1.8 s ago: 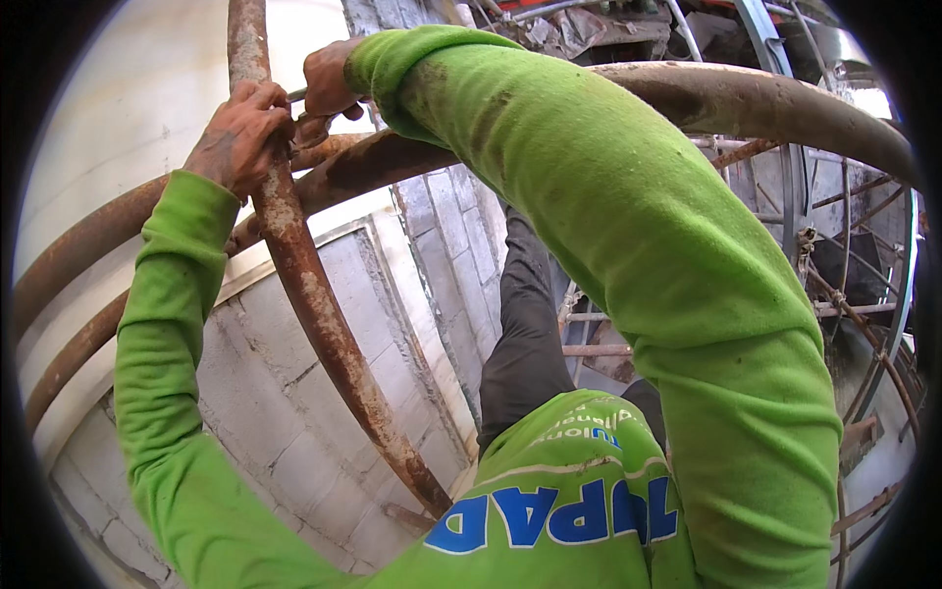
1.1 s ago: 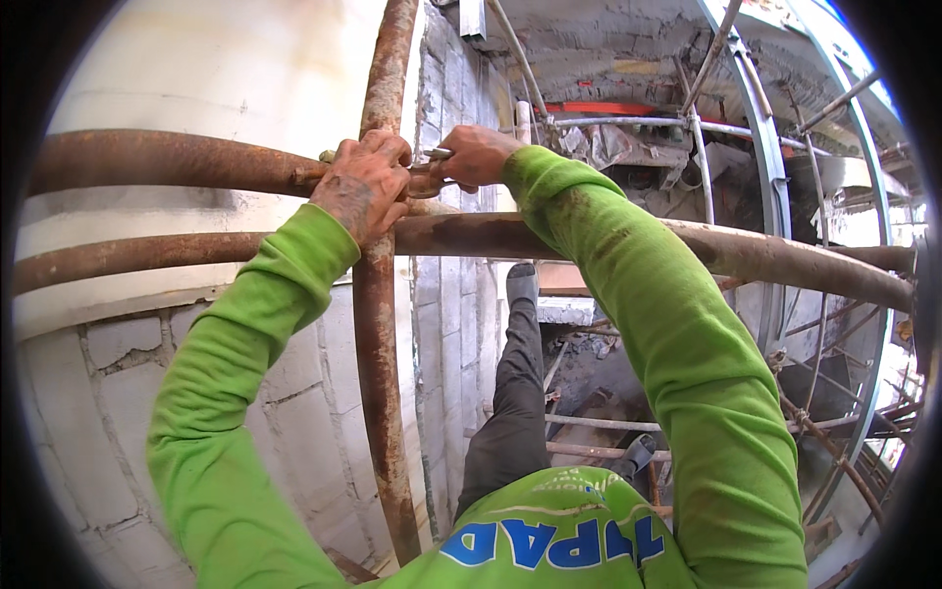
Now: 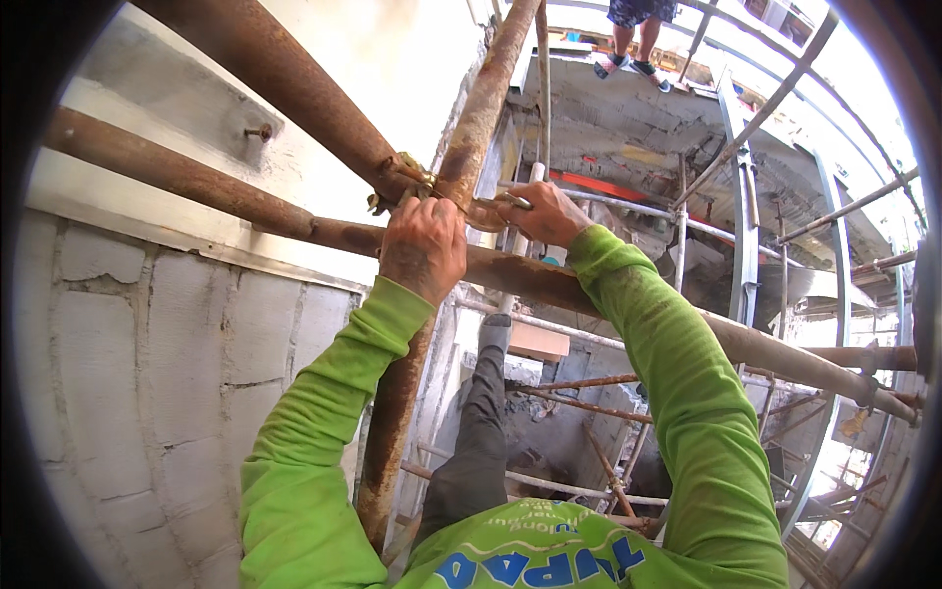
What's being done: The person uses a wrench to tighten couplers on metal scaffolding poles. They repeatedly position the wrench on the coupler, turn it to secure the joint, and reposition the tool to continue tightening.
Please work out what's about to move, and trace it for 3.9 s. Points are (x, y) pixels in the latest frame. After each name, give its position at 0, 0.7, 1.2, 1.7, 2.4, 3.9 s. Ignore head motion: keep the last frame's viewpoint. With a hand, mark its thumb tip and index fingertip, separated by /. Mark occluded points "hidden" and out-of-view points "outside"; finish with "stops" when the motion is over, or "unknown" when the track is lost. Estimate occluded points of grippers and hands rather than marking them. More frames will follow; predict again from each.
silver metal wrench: (517, 202) (516, 197) (523, 180) (526, 180) hidden hidden
left hand: (462, 216)/(447, 226) (444, 206)/(435, 183) (447, 187)/(422, 187) (461, 193)/(442, 174) (474, 194)/(455, 165) (492, 190)/(486, 154)
right hand: (497, 205)/(508, 208) (501, 203)/(505, 201) (495, 193)/(495, 206) (497, 182)/(491, 190) (484, 167)/(476, 187) (719, 365)/(701, 379)

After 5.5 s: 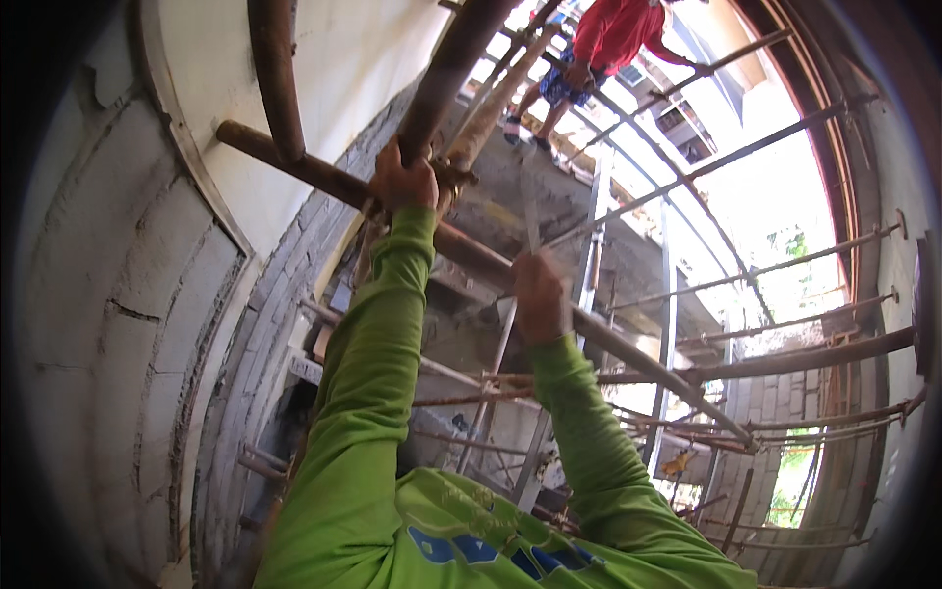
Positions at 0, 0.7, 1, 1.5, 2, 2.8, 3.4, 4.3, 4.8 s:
silver metal wrench: (531, 228) (534, 240) (513, 236) (489, 227) (486, 223) (514, 157) (455, 182) (490, 231) (464, 228)
left hand: (414, 159)/(395, 135) (409, 160)/(392, 134) (407, 161)/(389, 134) (414, 160)/(387, 134) (418, 159)/(390, 132) (447, 182)/(461, 166) (462, 197)/(469, 171) (444, 180)/(460, 169) (445, 179)/(461, 169)
right hand: (524, 250)/(524, 250) (540, 251)/(532, 249) (508, 266)/(512, 263) (483, 252)/(488, 258) (473, 257)/(483, 262) (526, 134)/(518, 161) (460, 165)/(458, 174) (485, 249)/(490, 251) (436, 254)/(451, 251)

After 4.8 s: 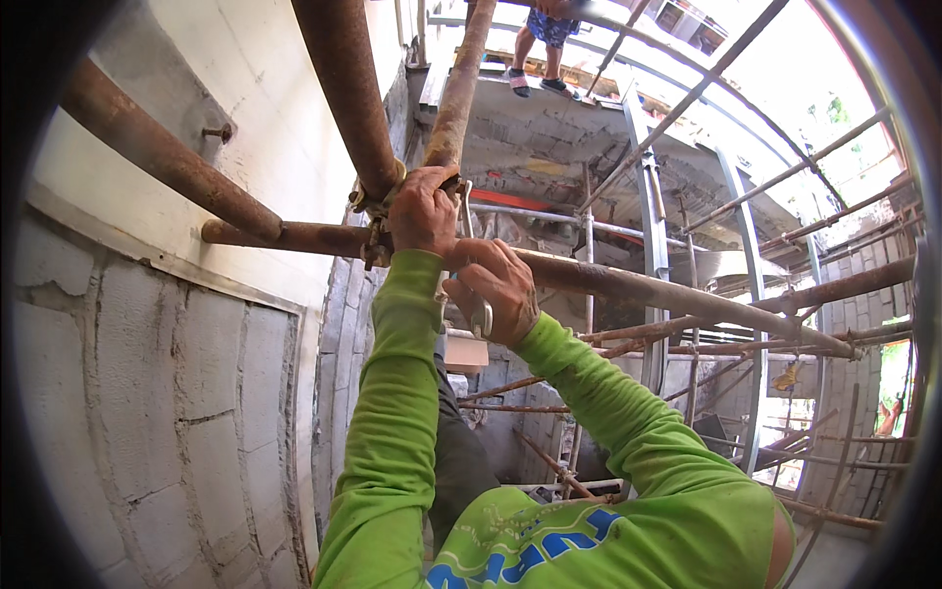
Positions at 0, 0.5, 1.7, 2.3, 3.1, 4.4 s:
silver metal wrench: (471, 247) (473, 243) (544, 207) (481, 241) (487, 237) (504, 173)
left hand: (437, 188)/(451, 169) (436, 189)/(451, 168) (445, 189)/(458, 171) (437, 190)/(455, 166) (445, 189)/(455, 169) (476, 191)/(470, 173)
right hand: (449, 290)/(464, 281) (457, 279)/(471, 271) (570, 194)/(558, 203) (467, 266)/(477, 263) (467, 243)/(472, 242) (488, 147)/(495, 156)

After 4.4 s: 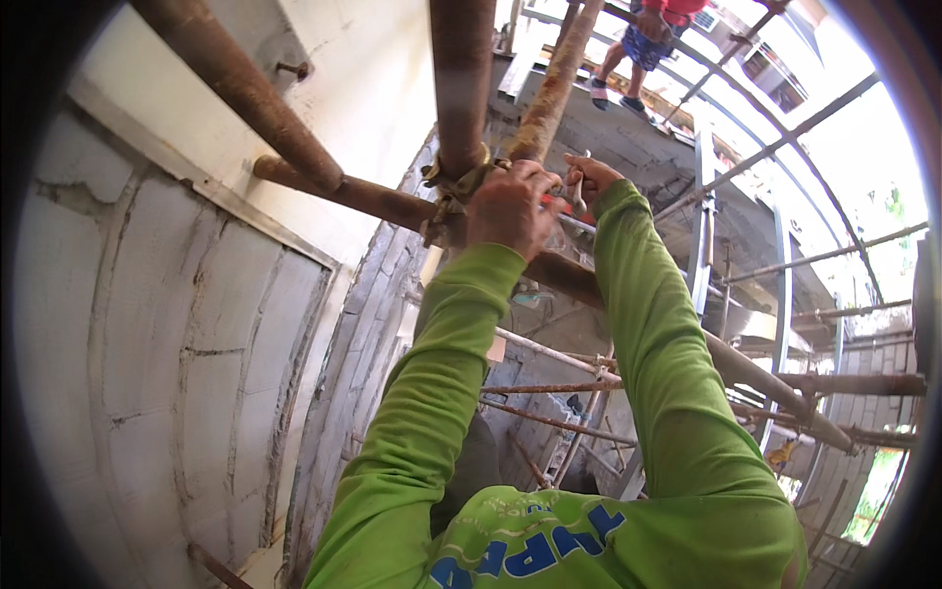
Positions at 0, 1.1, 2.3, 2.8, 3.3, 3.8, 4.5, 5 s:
silver metal wrench: (578, 183) (553, 236) (577, 244) (554, 236) (551, 164) (548, 200) (542, 259) (593, 172)
left hand: (554, 196)/(552, 176) (513, 182)/(534, 167) stops
right hand: (568, 152)/(573, 164) (539, 231)/(548, 236) (574, 263)/(575, 272) (529, 252)/(546, 260) (550, 136)/(553, 145) (547, 164)/(543, 173) (510, 290)/(528, 290) (580, 149)/(576, 173)

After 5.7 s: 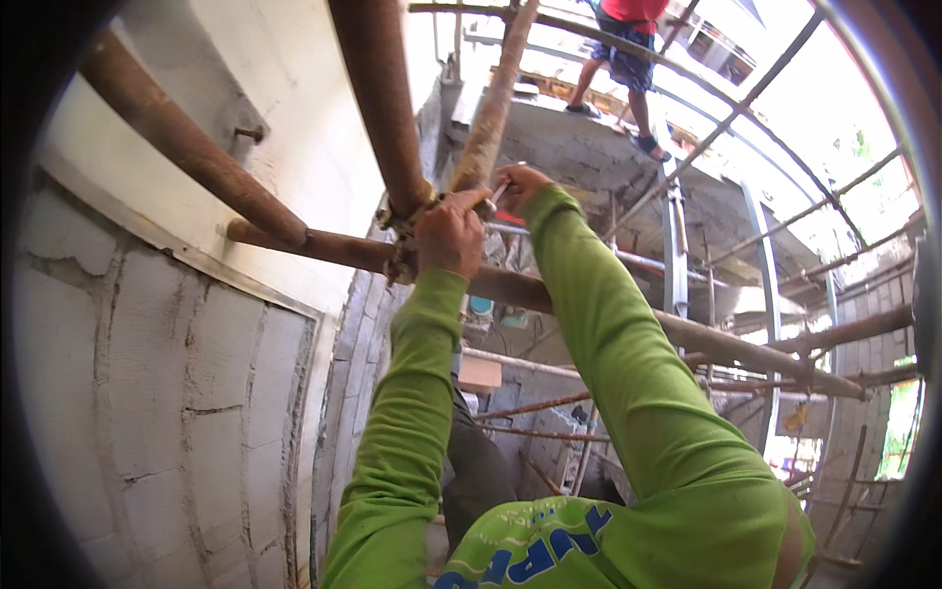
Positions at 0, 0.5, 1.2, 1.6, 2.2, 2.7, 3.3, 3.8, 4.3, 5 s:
silver metal wrench: (499, 193) (550, 245) (524, 176) (506, 184) (516, 180) (519, 213) (504, 270) (514, 246) (513, 159) (544, 151)
left hand: (467, 205)/(484, 190) (463, 205)/(480, 187) (467, 206)/(481, 191) (466, 203)/(484, 188) (472, 205)/(486, 189) (472, 204)/(484, 189) (466, 205)/(479, 190) (465, 207)/(481, 190) (462, 210)/(480, 190) (459, 204)/(467, 178)
right hand: (504, 171)/(504, 173) (566, 258)/(559, 267) (540, 129)/(536, 155) (506, 165)/(514, 168) (511, 160)/(519, 161) (522, 169)/(525, 175) (484, 307)/(498, 303) (493, 223)/(503, 233) (547, 73)/(560, 77) (545, 75)/(550, 94)

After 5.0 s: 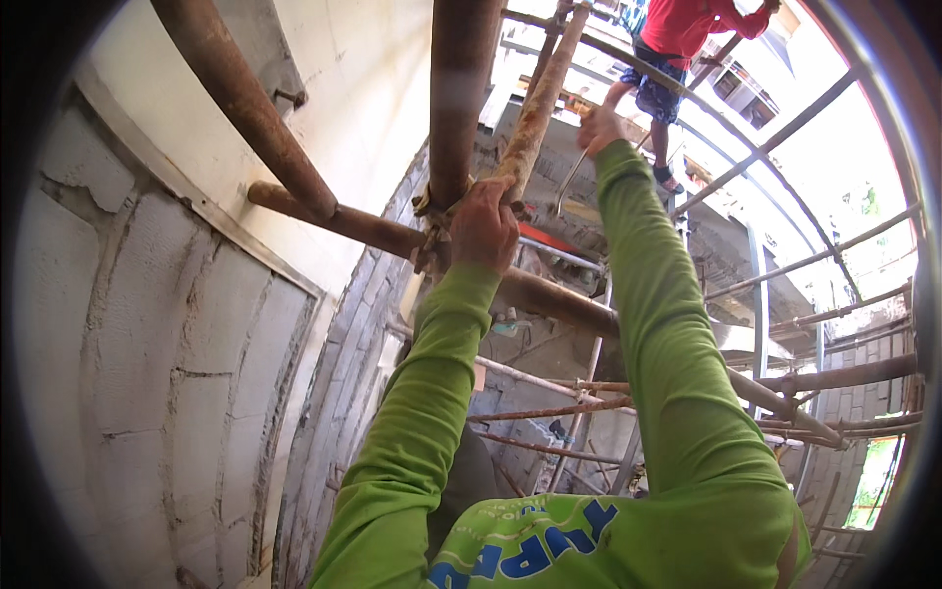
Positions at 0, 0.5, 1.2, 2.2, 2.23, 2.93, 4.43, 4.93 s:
silver metal wrench: (575, 166) (586, 255) (549, 230) (544, 179) (543, 180) (611, 212) hidden (552, 161)
right hand: (589, 95)/(591, 114) (656, 297)/(619, 302) (597, 210)/(579, 244) (571, 120)/(564, 134) (565, 124)/(561, 136) (688, 181)/(656, 212) (607, 100)/(590, 119) (589, 84)/(579, 99)

